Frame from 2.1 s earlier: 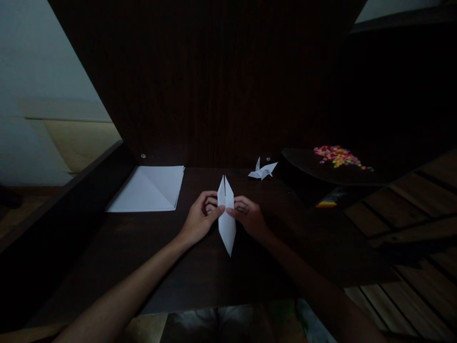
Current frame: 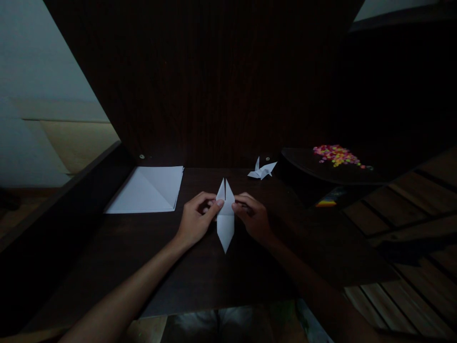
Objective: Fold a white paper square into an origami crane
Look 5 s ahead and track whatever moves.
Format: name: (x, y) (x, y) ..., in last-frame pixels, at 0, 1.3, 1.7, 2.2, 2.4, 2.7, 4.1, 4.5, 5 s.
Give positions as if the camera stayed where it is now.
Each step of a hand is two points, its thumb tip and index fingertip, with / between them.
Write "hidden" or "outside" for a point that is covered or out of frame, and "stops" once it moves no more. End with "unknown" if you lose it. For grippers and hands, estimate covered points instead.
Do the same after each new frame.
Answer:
left hand: (223, 203)/(221, 202) (214, 195)/(212, 197) (216, 199)/(214, 195) (228, 217)/(223, 196) (231, 226)/(226, 195) (226, 216)/(225, 195) (222, 213)/(221, 214) (222, 213)/(219, 217) (221, 213)/(217, 217)
right hand: (234, 205)/(228, 202) (229, 230)/(219, 213) (230, 215)/(222, 212) (231, 207)/(237, 213) (231, 206)/(235, 211) (233, 204)/(235, 211) (226, 213)/(230, 217) stops

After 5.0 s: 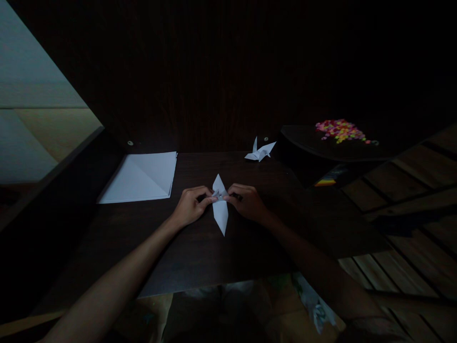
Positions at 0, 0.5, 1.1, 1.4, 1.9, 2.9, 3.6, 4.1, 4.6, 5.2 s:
partly folded white origami paper: (220, 203) (221, 204) (220, 206) (220, 206) (222, 206) (225, 207) (227, 206) (228, 203) (225, 201) (228, 197)
left hand: (217, 198)/(214, 202) (217, 199)/(212, 203) (215, 201)/(215, 201) (214, 203)/(215, 202) (217, 202)/(216, 204) (219, 198)/(217, 203) (224, 196)/(220, 204) (222, 194)/(220, 197) (220, 193)/(217, 196) (222, 196)/(221, 193)
right hand: (224, 197)/(227, 202) (225, 197)/(230, 202) (227, 199)/(228, 200) (225, 200)/(227, 201) (224, 199)/(228, 203) (229, 191)/(233, 198) (227, 192)/(232, 198) (232, 184)/(235, 191) (232, 185)/(234, 190) (229, 186)/(230, 187)

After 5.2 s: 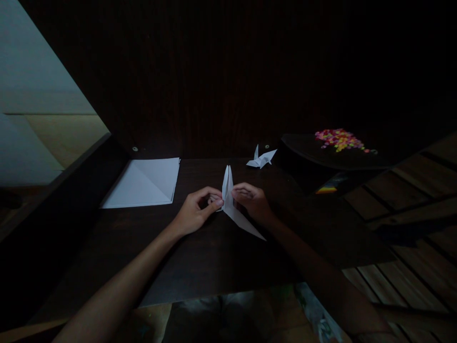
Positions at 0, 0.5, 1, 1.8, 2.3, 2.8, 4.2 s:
left hand: (224, 202)/(223, 200) (228, 202)/(225, 203) (225, 198)/(222, 194) (219, 199)/(218, 190) (223, 197)/(221, 197) (222, 197)/(222, 196) (226, 201)/(225, 193)
right hand: (231, 193)/(232, 194) (226, 202)/(231, 204) (229, 194)/(235, 201) (228, 195)/(233, 197) (228, 198)/(231, 198) (229, 197)/(232, 197) (228, 201)/(227, 197)

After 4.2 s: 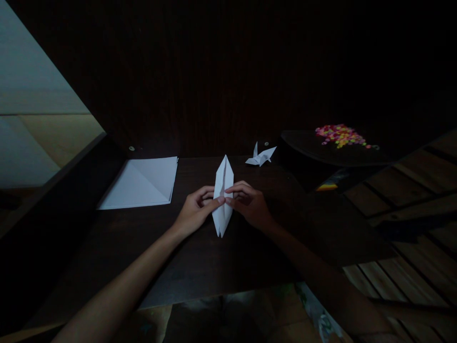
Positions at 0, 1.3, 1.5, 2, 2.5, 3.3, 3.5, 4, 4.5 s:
partly folded white origami paper: (223, 196) (226, 199) (225, 199) (224, 199) (222, 195) (225, 194) (226, 195) (224, 196) (223, 206)
left hand: (225, 200)/(223, 192) (217, 203)/(222, 190) (219, 204)/(222, 191) (221, 200)/(220, 191) (218, 203)/(224, 195) (218, 204)/(221, 200) (217, 204)/(221, 199) (212, 196)/(206, 186) (219, 209)/(213, 212)
right hand: (227, 200)/(226, 196) (235, 193)/(231, 188) (235, 195)/(231, 189) (232, 201)/(229, 190) (230, 200)/(229, 182) (231, 197)/(231, 201) (229, 201)/(231, 204) (231, 199)/(228, 199) (227, 207)/(224, 206)

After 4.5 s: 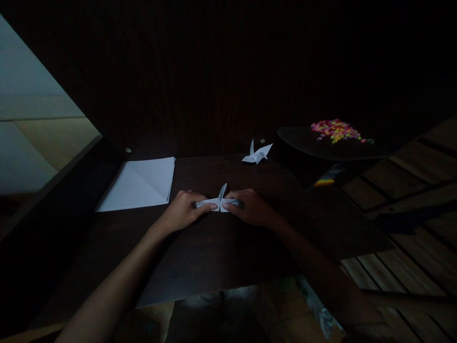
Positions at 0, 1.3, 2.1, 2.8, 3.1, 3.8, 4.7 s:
partly folded white origami paper: (220, 204) (220, 203) (220, 202) (220, 194) (219, 196) (217, 203) (218, 208)
left hand: (216, 207)/(211, 210) (215, 206)/(210, 214) (215, 205)/(215, 209) (210, 202)/(218, 197) (219, 210)/(220, 189) (211, 197)/(213, 197) (216, 201)/(210, 204)
right hand: (225, 205)/(222, 205) (226, 204)/(225, 204) (226, 203)/(226, 203) (228, 198)/(223, 198) (226, 200)/(222, 200) (224, 197)/(228, 190) (224, 199)/(227, 202)

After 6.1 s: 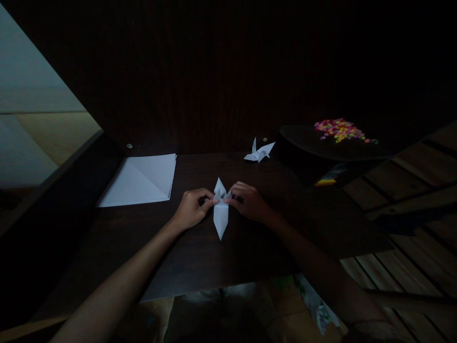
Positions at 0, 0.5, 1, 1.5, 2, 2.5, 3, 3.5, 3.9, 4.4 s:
partly folded white origami paper: (221, 207) (222, 207) (222, 207) (222, 207) (222, 207) (222, 206) (222, 199) (222, 202) (225, 205) (228, 196)
left hand: (219, 200)/(217, 202) (222, 203)/(220, 204) (221, 201)/(217, 204) (220, 201)/(216, 203) (218, 199)/(216, 199) (216, 197)/(214, 196) (218, 194)/(215, 189) (218, 193)/(217, 185) (219, 194)/(215, 183) (226, 208)/(223, 185)
right hand: (225, 200)/(234, 204) (223, 203)/(228, 202) (224, 200)/(232, 205) (224, 200)/(233, 205) (226, 198)/(230, 201) (228, 196)/(231, 200) (231, 190)/(235, 199) (227, 188)/(232, 198) (230, 190)/(235, 198) (234, 182)/(239, 191)

